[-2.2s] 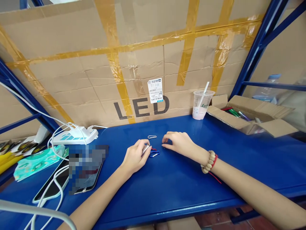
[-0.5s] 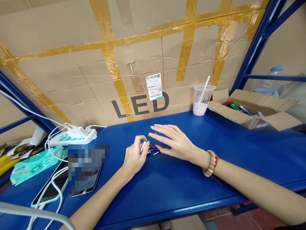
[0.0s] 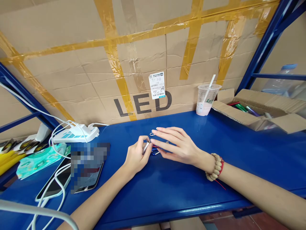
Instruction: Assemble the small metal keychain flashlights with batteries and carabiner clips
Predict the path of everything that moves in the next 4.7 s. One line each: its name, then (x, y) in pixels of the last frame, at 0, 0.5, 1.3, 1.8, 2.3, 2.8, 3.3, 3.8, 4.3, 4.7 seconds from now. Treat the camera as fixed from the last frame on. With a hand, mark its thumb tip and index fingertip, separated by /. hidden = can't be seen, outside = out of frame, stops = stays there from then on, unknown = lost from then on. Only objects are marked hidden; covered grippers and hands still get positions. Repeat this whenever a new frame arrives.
right hand: (161, 148)/(151, 141) (161, 148)/(152, 143) (165, 129)/(183, 142) (165, 132)/(181, 148) (166, 129)/(177, 144) (167, 129)/(177, 145) (167, 127)/(175, 143) (165, 130)/(159, 135) (161, 140)/(157, 134) (160, 141)/(157, 134)

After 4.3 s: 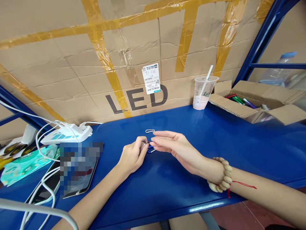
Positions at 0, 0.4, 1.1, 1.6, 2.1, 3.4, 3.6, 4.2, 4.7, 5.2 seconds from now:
right hand: (155, 139)/(151, 132) (154, 140)/(150, 133) (153, 142)/(149, 133) (152, 140)/(149, 133) (154, 140)/(149, 134) (149, 149)/(146, 138) (149, 152)/(145, 139) (152, 148)/(150, 134) (152, 150)/(150, 136) (151, 154)/(147, 138)

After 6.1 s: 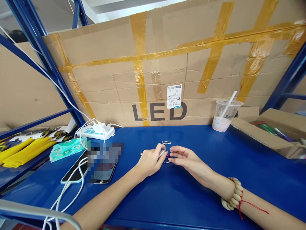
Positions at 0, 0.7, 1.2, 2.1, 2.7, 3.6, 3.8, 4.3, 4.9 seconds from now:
right hand: (170, 161)/(170, 150) (169, 162)/(168, 151) (169, 163)/(168, 153) (169, 162)/(167, 154) (171, 170)/(165, 158) (170, 169)/(166, 157) (169, 165)/(166, 156) (172, 165)/(168, 155) (169, 159)/(169, 154)

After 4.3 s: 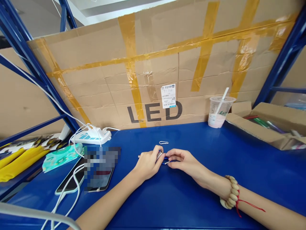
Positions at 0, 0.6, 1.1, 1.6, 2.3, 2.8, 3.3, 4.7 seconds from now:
silver metal flashlight body: (159, 155) (159, 156) (159, 155) (159, 155) (159, 157) (160, 159) stops
left hand: (162, 154)/(162, 154) (162, 155)/(162, 154) (163, 154)/(163, 154) (163, 154)/(162, 153) (164, 155)/(162, 154) (166, 157)/(162, 156) (166, 158)/(162, 158) (166, 162)/(162, 160)
right hand: (169, 166)/(165, 157) (166, 161)/(166, 155) (165, 159)/(165, 153) (167, 156)/(167, 150) (172, 151)/(169, 149) (172, 151)/(175, 152) (171, 154)/(171, 155) (173, 151)/(171, 153)

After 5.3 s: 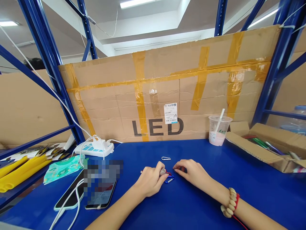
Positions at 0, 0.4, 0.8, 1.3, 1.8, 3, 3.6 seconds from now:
silver metal flashlight body: (162, 172) (162, 171) (162, 171) (164, 170) (165, 169) (167, 172) (169, 182)
small metal flashlight end cap: hidden hidden hidden (171, 163) (170, 168) (171, 172) (174, 181)
left hand: (164, 173)/(164, 171) (165, 172)/(164, 171) (164, 171)/(163, 171) (166, 171)/(164, 171) (168, 170)/(167, 173) (169, 173)/(168, 173) (171, 183)/(169, 185)
right hand: (177, 169)/(174, 172) (176, 169)/(174, 172) (175, 170)/(173, 174) (174, 162)/(171, 163) (173, 168)/(171, 169) (171, 172)/(171, 173) (171, 178)/(175, 182)

